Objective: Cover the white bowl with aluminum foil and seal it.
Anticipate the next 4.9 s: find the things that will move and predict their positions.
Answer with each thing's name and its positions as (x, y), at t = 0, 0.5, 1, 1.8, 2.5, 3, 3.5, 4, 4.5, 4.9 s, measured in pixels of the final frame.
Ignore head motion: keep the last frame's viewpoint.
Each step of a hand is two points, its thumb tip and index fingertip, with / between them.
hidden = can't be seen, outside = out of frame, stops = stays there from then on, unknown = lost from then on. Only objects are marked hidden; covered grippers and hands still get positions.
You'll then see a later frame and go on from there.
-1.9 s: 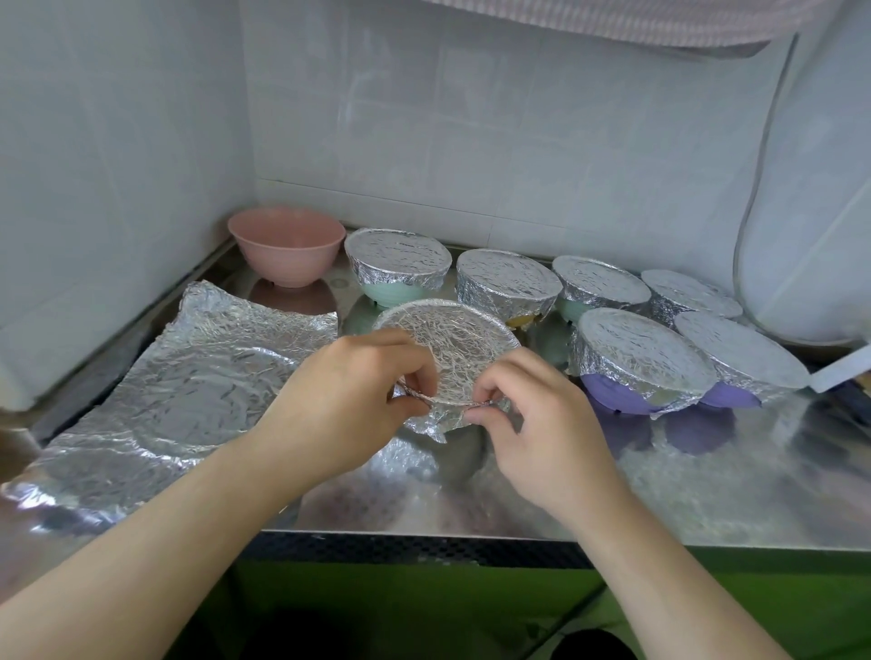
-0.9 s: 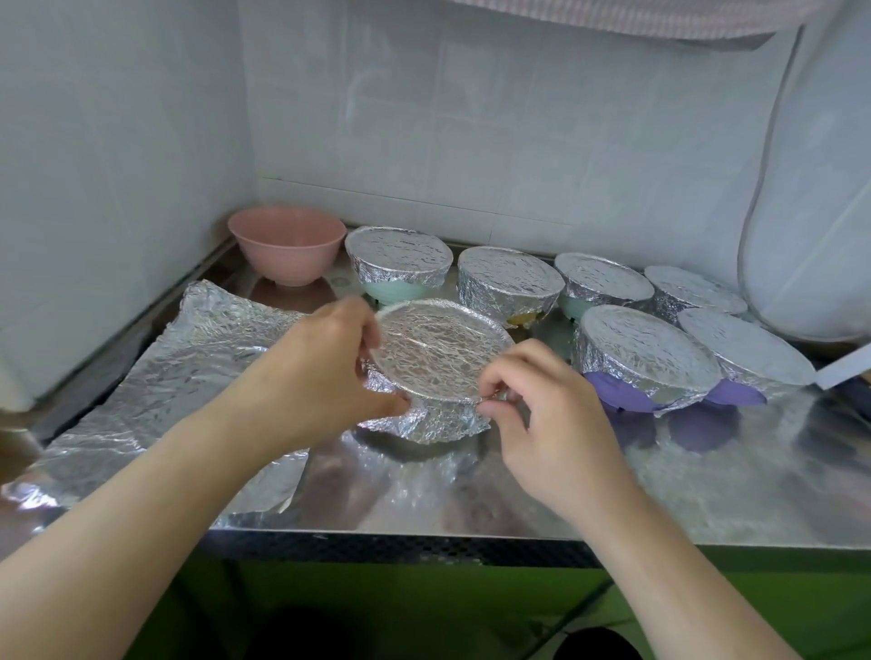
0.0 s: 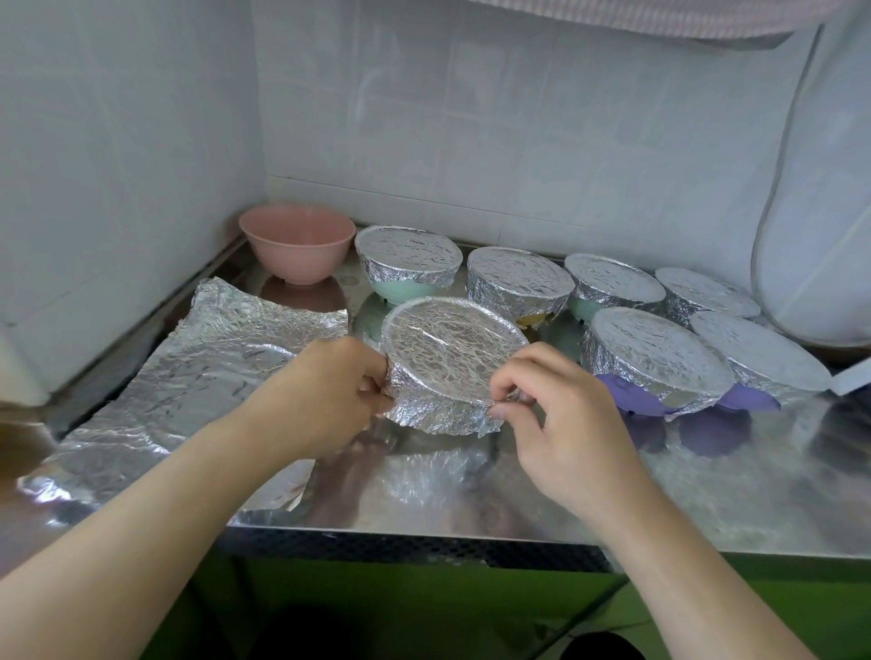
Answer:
left hand: (390, 399)/(373, 411) (393, 403)/(404, 343) (416, 411)/(408, 378) (429, 405)/(424, 386) (437, 412)/(428, 385) (437, 405)/(425, 392) (437, 399)/(422, 389) (440, 407)/(422, 392) (425, 407)/(411, 389) (441, 428)/(370, 300)
right hand: (502, 403)/(506, 410) (511, 401)/(515, 409) (516, 404)/(520, 408) (488, 398)/(495, 406) (472, 408)/(504, 402) (455, 432)/(447, 439) (460, 464)/(434, 433) (487, 442)/(453, 436) (543, 434)/(517, 447) (466, 416)/(490, 354)

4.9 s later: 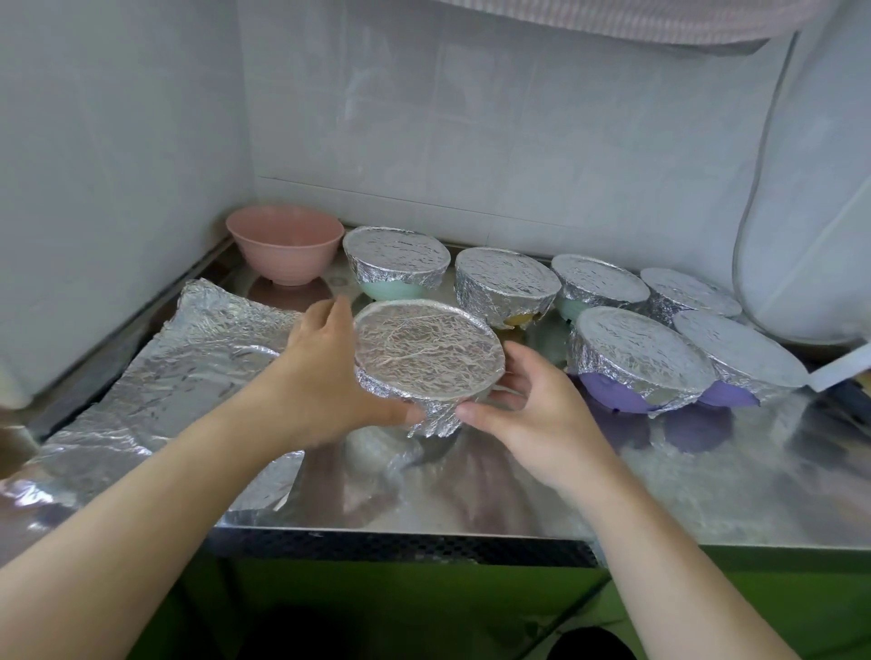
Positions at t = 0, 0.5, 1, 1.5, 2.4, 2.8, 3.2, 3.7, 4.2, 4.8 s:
foil-covered white bowl: (427, 365) (431, 364) (459, 380) (464, 382) (451, 388) (448, 381) (453, 374) (456, 373) (457, 369) (459, 367)
left hand: (427, 426)/(356, 301) (443, 419)/(371, 340) (404, 315)/(376, 366) (390, 333)/(403, 362) (402, 323)/(380, 310) (383, 402)/(372, 378) (394, 409)/(375, 427) (387, 423)/(391, 438) (405, 386)/(391, 438) (403, 386)/(410, 427)
right hand: (452, 415)/(476, 353) (438, 426)/(464, 344) (540, 355)/(506, 346) (539, 345)/(500, 335) (530, 343)/(529, 346) (418, 434)/(429, 430) (423, 423)/(434, 424) (427, 426)/(439, 430) (427, 423)/(439, 431) (441, 424)/(452, 415)

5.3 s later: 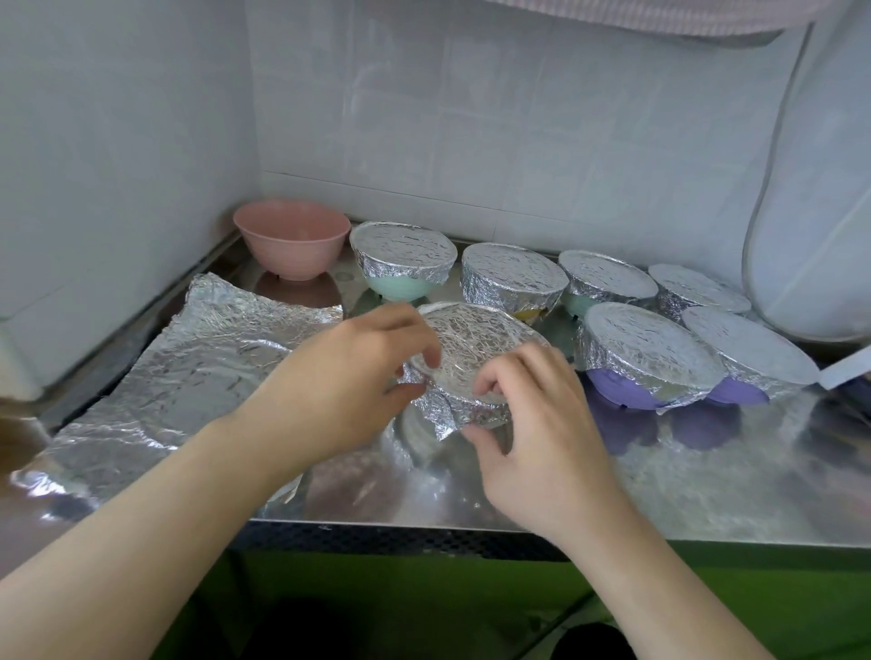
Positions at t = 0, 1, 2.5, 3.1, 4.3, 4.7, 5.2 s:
foil-covered white bowl: (463, 367) (462, 362) (455, 361) (453, 358) (448, 356) (444, 358) (442, 360)
left hand: (420, 397)/(435, 372) (434, 391)/(440, 374) (441, 402)/(437, 392) (442, 407)/(442, 394) (432, 418)/(431, 387) (420, 415)/(425, 383) (400, 402)/(402, 377)
right hand: (467, 429)/(486, 402) (457, 430)/(479, 396) (472, 409)/(484, 403) (445, 425)/(488, 395) (446, 429)/(485, 395) (450, 427)/(487, 394) (458, 403)/(474, 400)

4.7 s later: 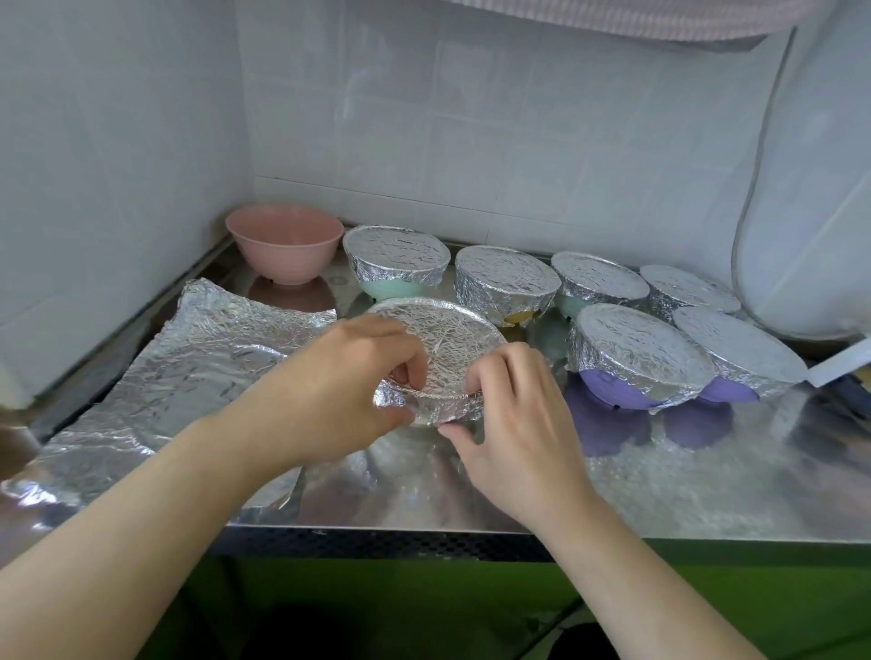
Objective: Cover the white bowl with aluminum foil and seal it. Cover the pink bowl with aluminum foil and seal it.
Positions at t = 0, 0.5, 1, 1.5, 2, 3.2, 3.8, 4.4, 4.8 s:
foil-covered white bowl: (437, 361) (435, 363) (435, 359) (437, 364) (442, 364) (455, 330) (442, 331) stops
pink bowl: (286, 244) (286, 244) (286, 244) (286, 244) (286, 244) (286, 244) (286, 244) (292, 231) (369, 219)
left hand: (413, 419)/(418, 386) (394, 405)/(395, 380) (399, 397)/(402, 384) (409, 404)/(410, 387) (402, 396)/(402, 377) (421, 366)/(425, 329) (315, 281)/(295, 248) (295, 233)/(276, 228) (373, 218)/(330, 204)
right hand: (444, 430)/(480, 396) (451, 406)/(467, 403) (474, 398)/(478, 400) (473, 398)/(478, 402) (497, 399)/(495, 399) (494, 336)/(485, 313) (448, 271)/(455, 239) (333, 253)/(324, 232) (394, 263)/(431, 191)

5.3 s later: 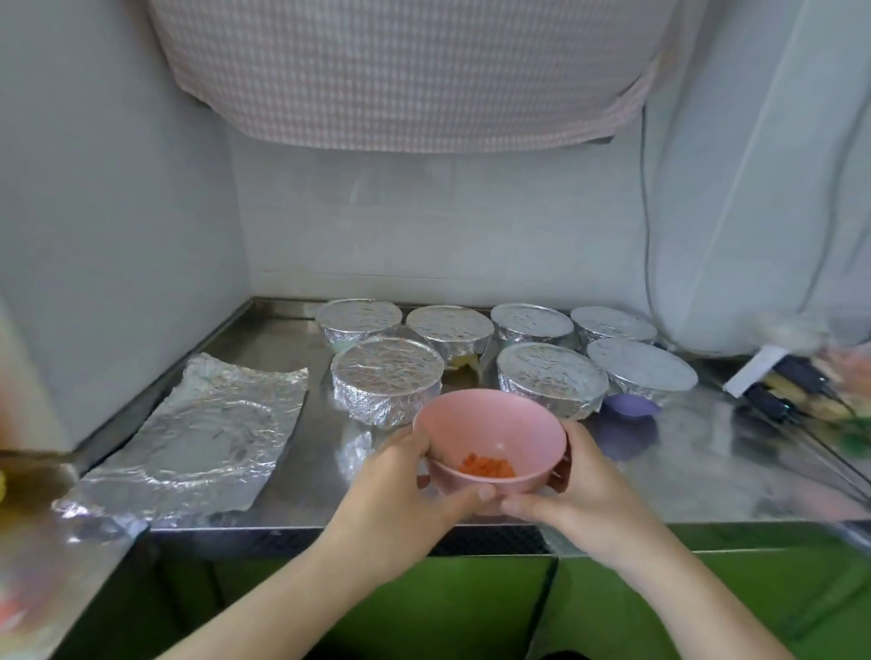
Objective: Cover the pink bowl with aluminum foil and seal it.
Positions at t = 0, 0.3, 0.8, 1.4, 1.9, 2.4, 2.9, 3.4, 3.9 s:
foil-covered white bowl: (386, 382) (386, 382) (386, 382) (386, 382) (386, 382) (386, 382) (386, 382) (386, 382) (348, 355)
pink bowl: (489, 446) (489, 436) (454, 423) (448, 422) (441, 422) (444, 429) (452, 468) stops
aluminum foil sheet: (199, 442) (199, 442) (199, 442) (199, 442) (187, 434) (314, 301) (453, 409) (439, 427) (439, 427)
left hand: (490, 492)/(455, 461) (488, 482)/(461, 449) (447, 464)/(423, 439) (321, 448)/(315, 405) (224, 469)/(238, 466) (270, 420)/(307, 377) (377, 468)/(425, 456) (309, 367)/(315, 367) (307, 344)/(318, 365)
right hand: (494, 520)/(525, 427) (487, 501)/(527, 423) (451, 478)/(492, 408) (517, 458)/(520, 380) (495, 465)/(479, 459) (516, 444)/(494, 413) (556, 373)/(541, 384) (548, 350)/(553, 330) (403, 343)/(401, 341)

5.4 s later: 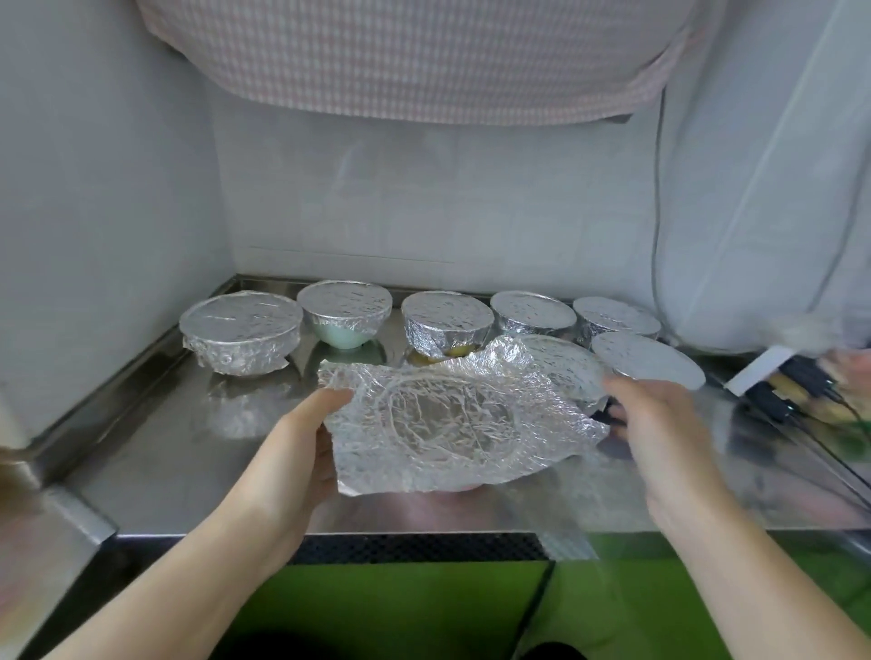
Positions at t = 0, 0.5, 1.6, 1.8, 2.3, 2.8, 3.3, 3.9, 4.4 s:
pink bowl: (456, 487) (429, 477) (343, 454) (343, 454) hidden hidden hidden hidden hidden
aluminum foil sheet: (453, 420) (426, 411) (339, 389) (352, 395) (351, 410) (351, 406) (346, 408) (346, 399) (355, 405)
left hand: (331, 397)/(347, 395) (355, 411)/(364, 401) (224, 322)/(220, 312) (334, 356)/(332, 367) (345, 380)/(329, 352) (336, 390)/(335, 378) (333, 393)/(330, 364) (343, 383)/(318, 346) (319, 380)/(321, 373)
right hand: (598, 376)/(603, 397) (519, 400)/(504, 404) (480, 350)/(487, 350) (368, 351)/(365, 327) (357, 369)/(363, 342) (363, 375)/(367, 366) (341, 365)/(337, 366) (350, 370)/(376, 334) (363, 367)/(376, 368)

